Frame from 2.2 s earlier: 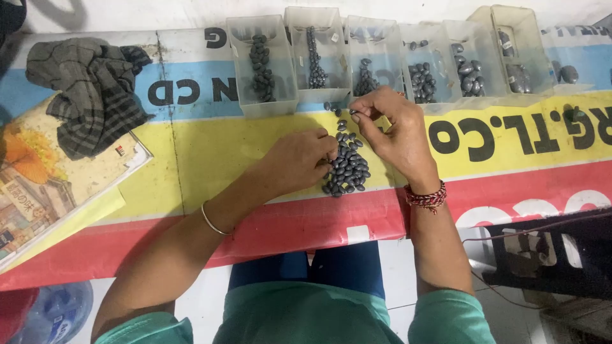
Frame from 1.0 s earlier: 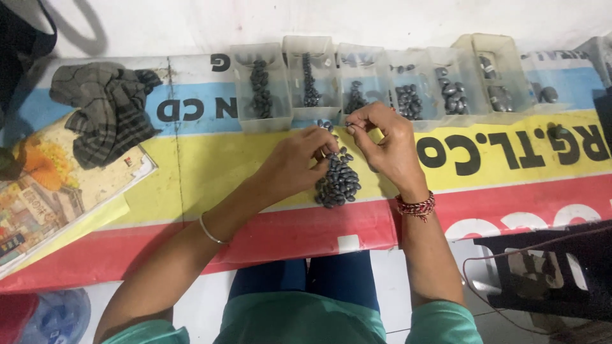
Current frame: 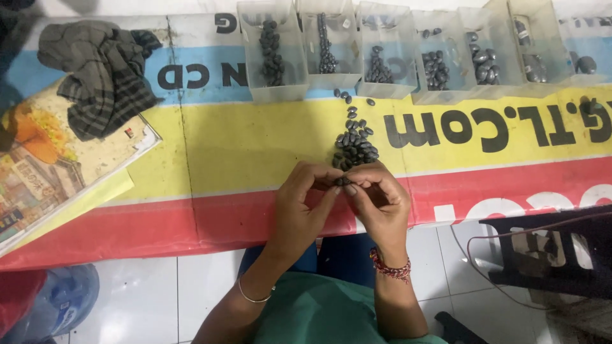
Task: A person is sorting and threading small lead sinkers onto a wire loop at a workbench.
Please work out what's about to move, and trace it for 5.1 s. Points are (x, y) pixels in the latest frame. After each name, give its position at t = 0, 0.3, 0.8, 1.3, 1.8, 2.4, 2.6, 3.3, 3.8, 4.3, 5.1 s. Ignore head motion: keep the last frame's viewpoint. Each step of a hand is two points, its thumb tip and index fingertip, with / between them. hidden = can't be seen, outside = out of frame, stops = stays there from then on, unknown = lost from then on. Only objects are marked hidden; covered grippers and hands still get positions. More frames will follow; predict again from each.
small oval lead sinker: (346, 182) (346, 187) (363, 185) (369, 184) (358, 190) (353, 194) (352, 192) (379, 186) (372, 186) (357, 195) (371, 186)
left hand: (336, 184)/(340, 172) (336, 186)/(343, 176) (271, 76)/(275, 68) (330, 165)/(337, 159) (349, 189)/(352, 186) (344, 197)/(347, 189) (346, 198)/(347, 191) (327, 137)/(330, 131) (343, 175)/(344, 171) (348, 200)/(355, 191) (302, 105)/(307, 97)
right hand: (346, 184)/(348, 178) (345, 190)/(348, 184) (367, 188)/(367, 184) (370, 186)/(375, 180) (356, 191)/(359, 185) (352, 196)/(355, 191) (353, 193)/(353, 187) (382, 188)/(384, 184) (373, 189)/(376, 183) (359, 196)/(361, 191) (374, 188)/(377, 185)

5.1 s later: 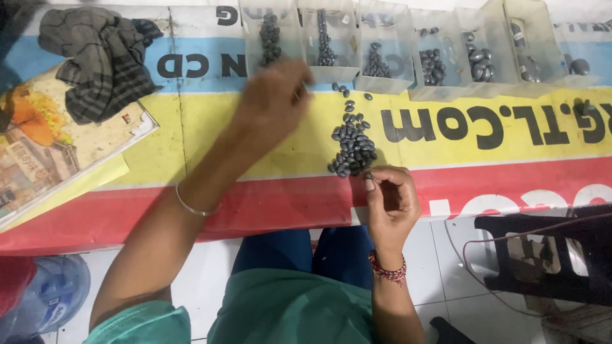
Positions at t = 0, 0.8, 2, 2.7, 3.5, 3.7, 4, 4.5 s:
small oval lead sinker: (368, 176) (362, 175) (360, 173) (363, 175) (356, 177) stops
left hand: (301, 95)/(307, 88) (327, 165)/(328, 164) (353, 173)/(358, 164) (327, 167)/(327, 160) (341, 175)/(345, 171) (342, 176)/(347, 173) (343, 178)/(346, 176) (274, 51)/(271, 46)
right hand: (371, 178)/(374, 174) (361, 177)/(366, 172) (360, 176)/(365, 171) (363, 178)/(369, 171) (353, 178)/(359, 174) (353, 179)/(359, 174) (352, 178)/(358, 173) (356, 182)/(357, 178)

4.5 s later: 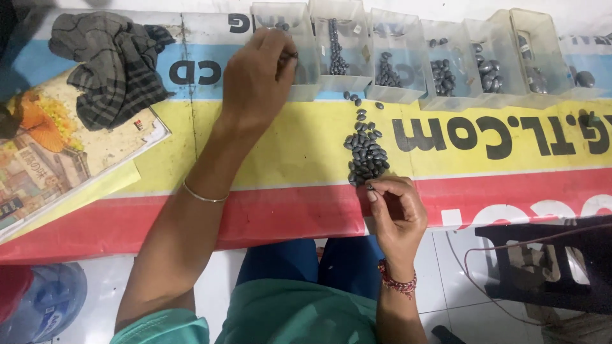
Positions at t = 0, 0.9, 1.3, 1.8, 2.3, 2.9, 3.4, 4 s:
small oval lead sinker: (369, 186) (377, 184) stops
small oval lead sinker: hidden (358, 151) (377, 178) (373, 181) hidden hidden hidden hidden
left hand: (290, 59)/(288, 54) (354, 155)/(359, 148) (372, 181)/(376, 173) (368, 186)/(372, 178) (303, 79)/(304, 71) (349, 165)/(352, 163) (346, 164)/(351, 162) (358, 176)/(373, 169)
right hand: (372, 191)/(373, 186) (377, 188)/(381, 181) (379, 185)/(385, 180) (378, 187)/(383, 182) (384, 188)/(388, 183) (387, 185)/(392, 181) (385, 185)/(390, 180) (380, 184)/(385, 180)

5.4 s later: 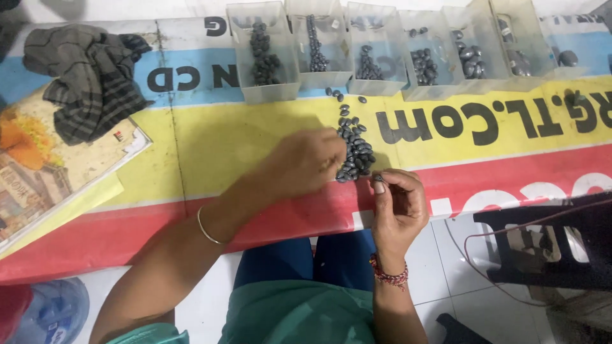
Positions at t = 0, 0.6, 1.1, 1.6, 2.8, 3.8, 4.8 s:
small oval lead sinker: (378, 178) (373, 179) (366, 191) hidden (365, 179) (360, 176) (369, 175)
small oval lead sinker: hidden hidden hidden (353, 176) (359, 176) (273, 60) hidden
left hand: (335, 164)/(335, 161) (338, 183)/(341, 179) (336, 183)/(340, 176) (349, 181)/(354, 177) (357, 184)/(360, 172) (267, 63)/(266, 61) (332, 137)/(333, 133)
right hand: (379, 180)/(383, 174) (372, 181)/(377, 175) (366, 196)/(369, 190) (394, 322)/(407, 327) (365, 180)/(371, 173) (363, 179)/(367, 174) (371, 178)/(376, 173)

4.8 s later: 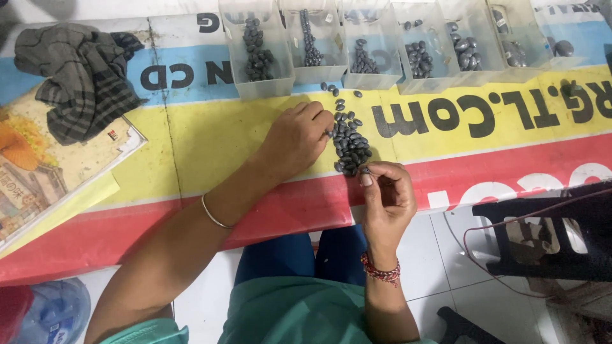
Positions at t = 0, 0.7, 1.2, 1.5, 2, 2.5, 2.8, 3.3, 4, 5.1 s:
small oval lead sinker: (330, 133) (352, 165) (354, 169) hidden hidden hidden hidden hidden hidden hidden
small oval lead sinker: hidden hidden hidden hidden hidden (339, 170) (342, 168) (356, 169) (332, 130) hidden
left hand: (327, 133)/(328, 128) (346, 167)/(350, 161) (350, 171)/(355, 168) (342, 153)/(344, 150) (310, 115)/(308, 115) (337, 173)/(338, 166) (339, 171)/(339, 165) (351, 174)/(355, 165) (329, 133)/(329, 126) (333, 126)/(333, 132)

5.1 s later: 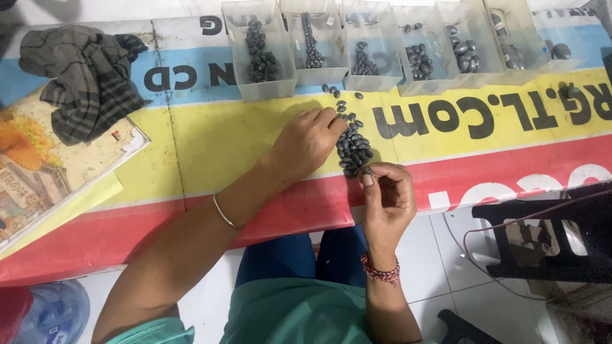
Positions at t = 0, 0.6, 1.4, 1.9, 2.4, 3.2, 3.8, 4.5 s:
small oval lead sinker: (366, 170) (366, 170) (362, 171) (366, 173) (405, 162) (382, 166) (360, 158) (379, 155)
left hand: (335, 126)/(334, 132) (349, 164)/(355, 158) (298, 84)/(302, 74) (330, 136)/(332, 134) (338, 154)/(337, 152) (346, 162)/(351, 155) (349, 165)/(351, 155) (293, 95)/(292, 90)
right hand: (368, 173)/(373, 169) (367, 172)/(372, 167) (364, 174)/(368, 170) (367, 175)/(373, 170) (403, 165)/(409, 159) (382, 169)/(385, 164) (358, 159)/(361, 154) (380, 160)/(385, 153)

